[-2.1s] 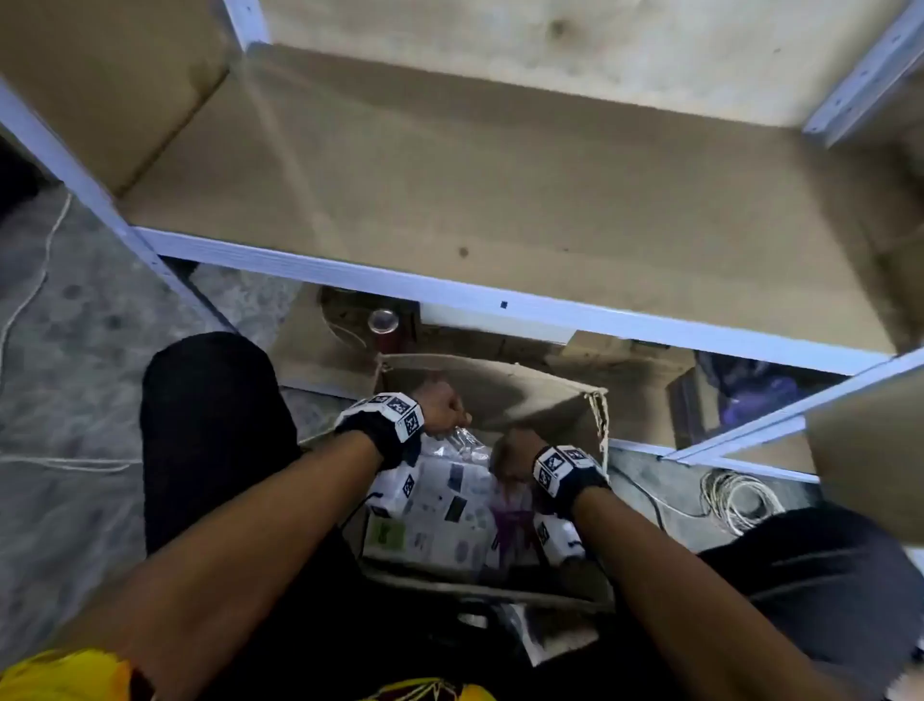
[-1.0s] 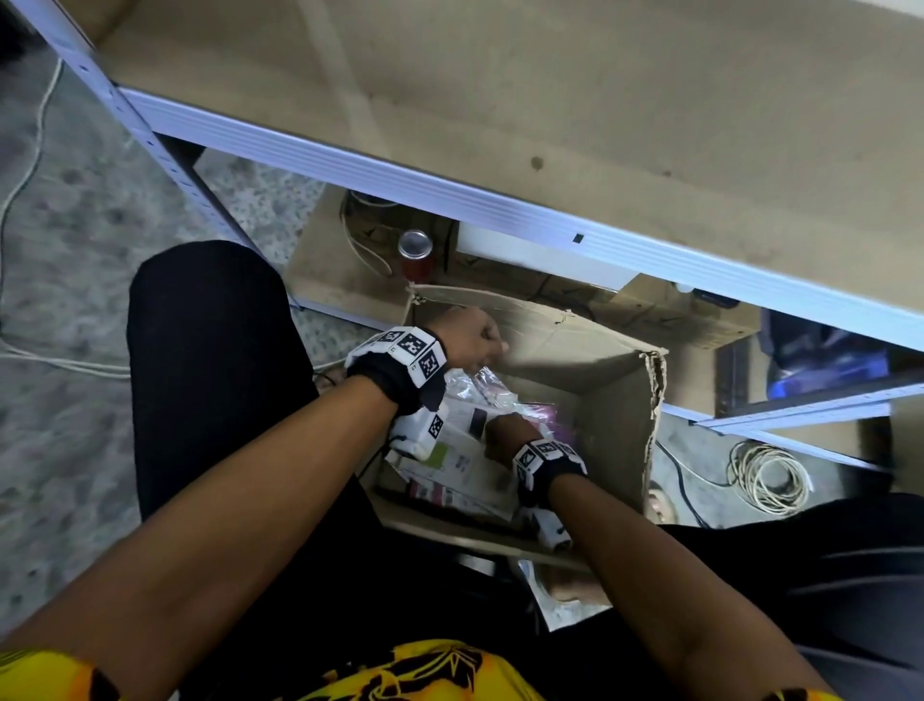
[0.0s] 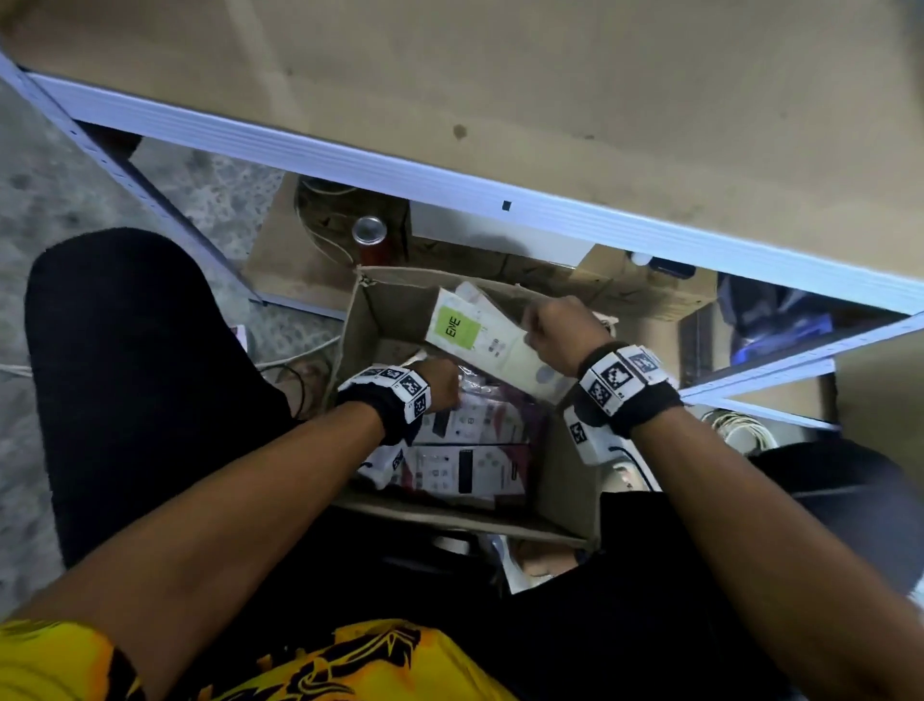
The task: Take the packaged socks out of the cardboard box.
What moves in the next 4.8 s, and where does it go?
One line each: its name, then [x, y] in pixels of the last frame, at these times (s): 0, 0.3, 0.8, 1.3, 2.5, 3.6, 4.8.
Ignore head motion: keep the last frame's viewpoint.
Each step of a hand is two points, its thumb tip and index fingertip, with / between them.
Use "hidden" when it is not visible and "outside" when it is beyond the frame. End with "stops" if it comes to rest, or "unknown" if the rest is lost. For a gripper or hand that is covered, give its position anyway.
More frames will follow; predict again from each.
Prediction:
cream sock packs with green label: [498, 347] [493, 324] [496, 331] [494, 337] [542, 325] [483, 36] outside
pink and white sock packs: [474, 422] [476, 414] [478, 416] [468, 420] [489, 417] outside outside
left hand: [454, 398]/[444, 397] [449, 454]/[452, 425] [444, 425]/[446, 426] [427, 432]/[430, 429] [480, 357]/[483, 350] outside outside
right hand: [532, 334]/[530, 336] [530, 313]/[525, 311] [522, 306]/[512, 303] [527, 314]/[507, 310] [578, 282]/[567, 278] [528, 39]/[531, 53] outside

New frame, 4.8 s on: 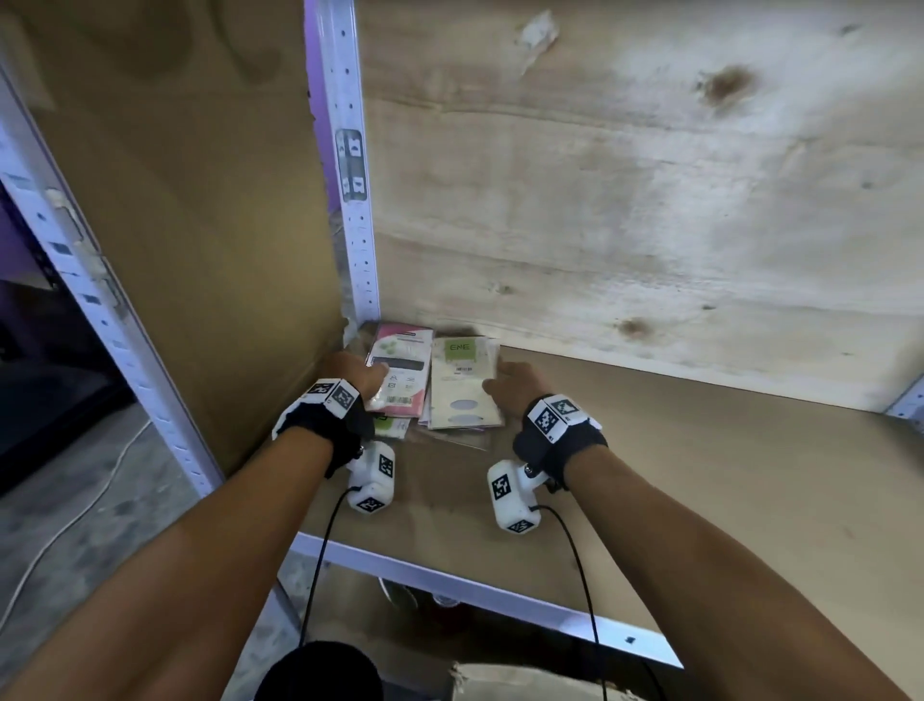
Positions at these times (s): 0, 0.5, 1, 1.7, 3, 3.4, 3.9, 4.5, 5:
cream sock packs with green label: [463, 384] [472, 412] stops
pink and white sock packs: [399, 371] [390, 393] stops
left hand: [381, 358]/[363, 363] [493, 427]/[502, 422] outside outside outside outside outside outside outside
right hand: [488, 381]/[494, 375] [604, 476]/[601, 481] outside outside outside outside outside outside outside

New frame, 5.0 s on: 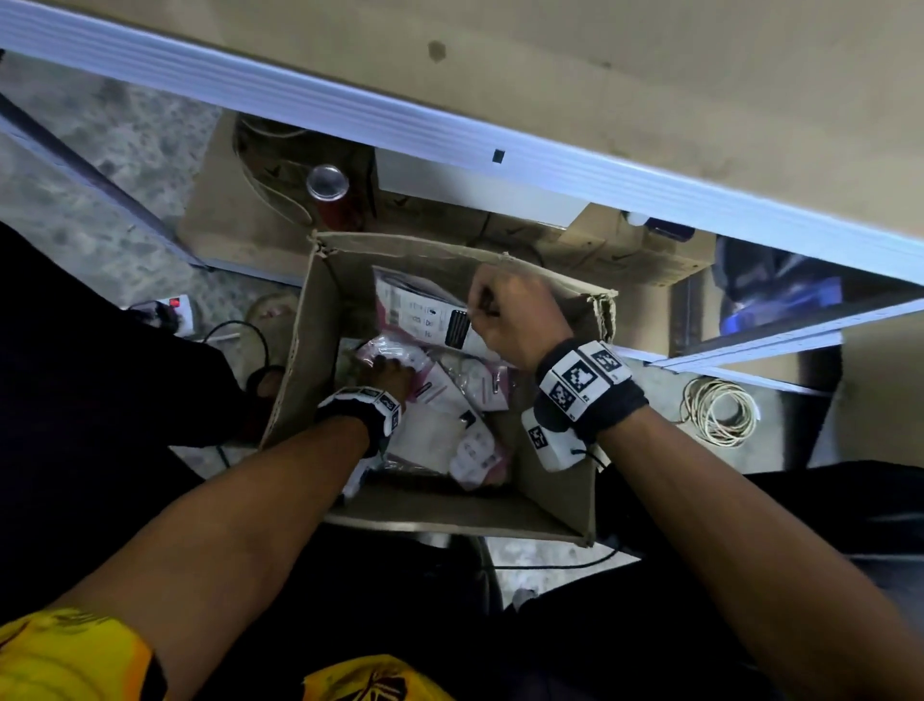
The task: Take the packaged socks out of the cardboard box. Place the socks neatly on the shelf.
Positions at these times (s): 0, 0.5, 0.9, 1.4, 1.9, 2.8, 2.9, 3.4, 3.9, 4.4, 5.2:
pink and white sock packs: [445, 321] [463, 305] [490, 293] [484, 291] [469, 304] [628, 244] [698, 189] outside outside outside outside
cream sock packs with green label: [426, 434] [445, 426] [475, 379] [485, 380] [473, 402] [472, 398] [464, 366] outside outside outside outside
left hand: [403, 392]/[406, 371] [417, 390]/[421, 390] [448, 346]/[451, 346] [456, 349]/[455, 354] [457, 380]/[451, 368] [476, 333]/[469, 321] [470, 283]/[463, 274] outside outside outside outside
right hand: [480, 311]/[474, 312] [502, 284]/[496, 284] [530, 270]/[526, 266] [524, 266]/[520, 262] [500, 264]/[490, 263] [751, 134]/[758, 132] [862, 46]/[867, 47] outside outside outside outside

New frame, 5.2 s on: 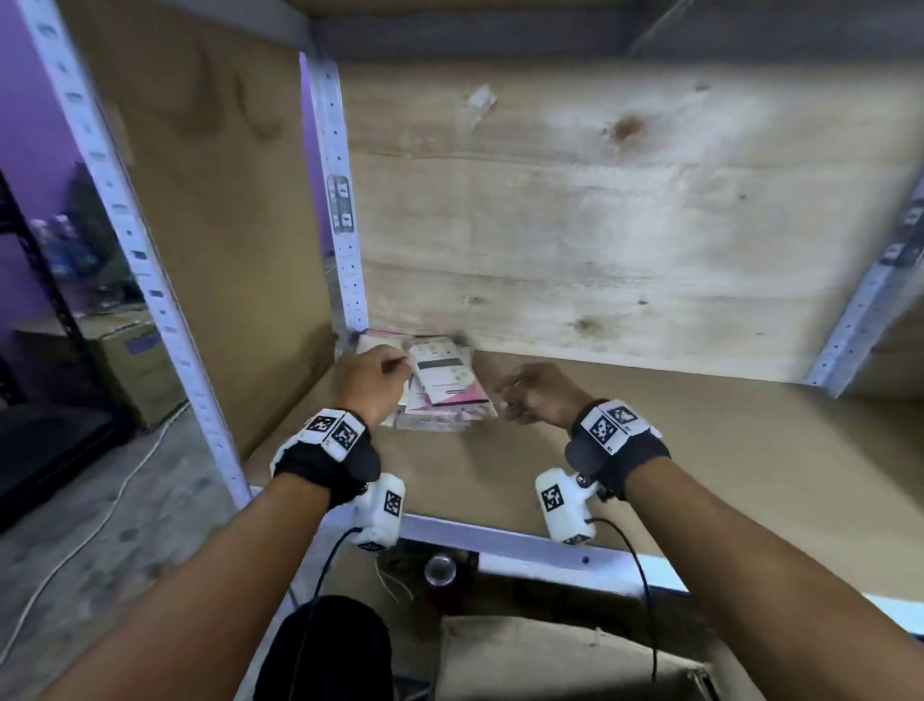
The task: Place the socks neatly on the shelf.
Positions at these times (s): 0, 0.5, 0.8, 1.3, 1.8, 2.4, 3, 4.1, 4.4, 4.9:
left hand: [409, 362]/[411, 364] [510, 514]/[520, 546] [529, 656]/outside outside outside outside outside outside outside outside
right hand: [506, 400]/[504, 401] [640, 612]/[638, 620] outside outside outside outside outside outside outside outside

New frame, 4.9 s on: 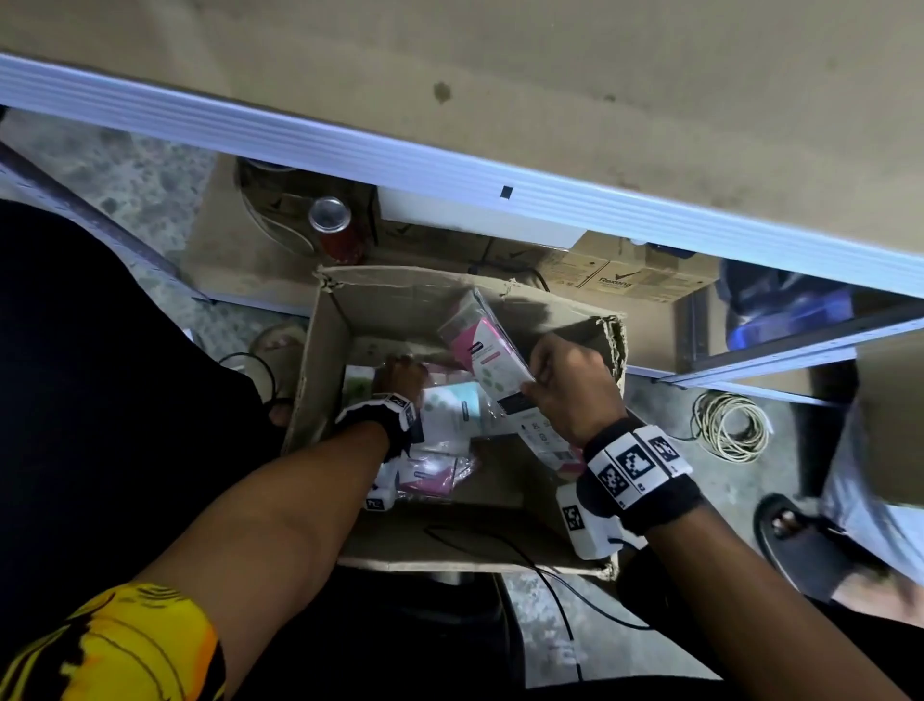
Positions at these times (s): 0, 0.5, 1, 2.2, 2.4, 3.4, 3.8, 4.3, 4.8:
pink and white sock packs: [508, 387] [510, 392] [519, 408] hidden outside outside outside outside outside
teal and white sock packs: [440, 412] [438, 413] [456, 423] [377, 165] outside outside outside outside outside
left hand: [416, 388]/[421, 383] [413, 381]/[422, 367] [435, 413]/[438, 411] outside outside outside outside outside [336, 178]/[328, 188]
right hand: [523, 389]/[534, 374] [528, 394]/[539, 380] [535, 408]/[549, 391] unknown

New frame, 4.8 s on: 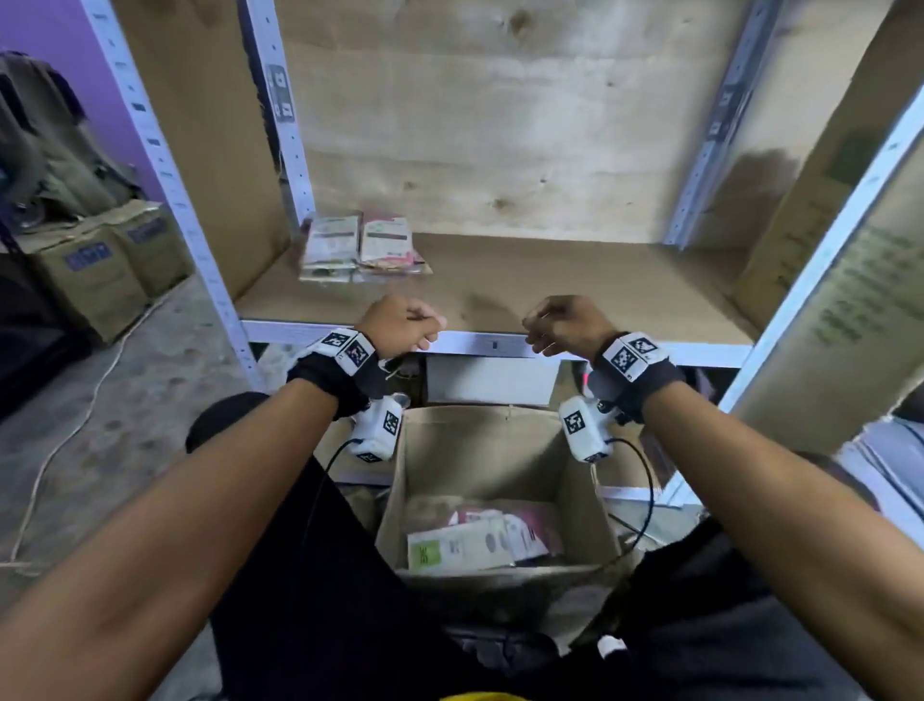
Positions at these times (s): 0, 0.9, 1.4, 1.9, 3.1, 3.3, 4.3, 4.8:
cream sock packs with green label: [459, 548] [459, 548] [459, 548] [464, 549] [493, 543] [506, 533] [544, 549] [541, 551]
pink and white sock packs: [520, 532] [520, 532] [520, 532] [520, 532] [520, 532] [481, 513] [495, 516] [481, 510]
left hand: [441, 326]/[438, 330] [463, 480]/[460, 500] [445, 491]/[435, 489] [437, 499]/[432, 509] [446, 507]/[437, 517] [458, 523]/[449, 530] [479, 533]/[475, 535] unknown
right hand: [528, 327]/[532, 326] [511, 490]/[510, 496] [472, 513]/[468, 509] [479, 513]/[473, 508] [507, 510]/[506, 509] [513, 508]/[510, 505] [549, 528]/[558, 523] [548, 529]/[557, 529]

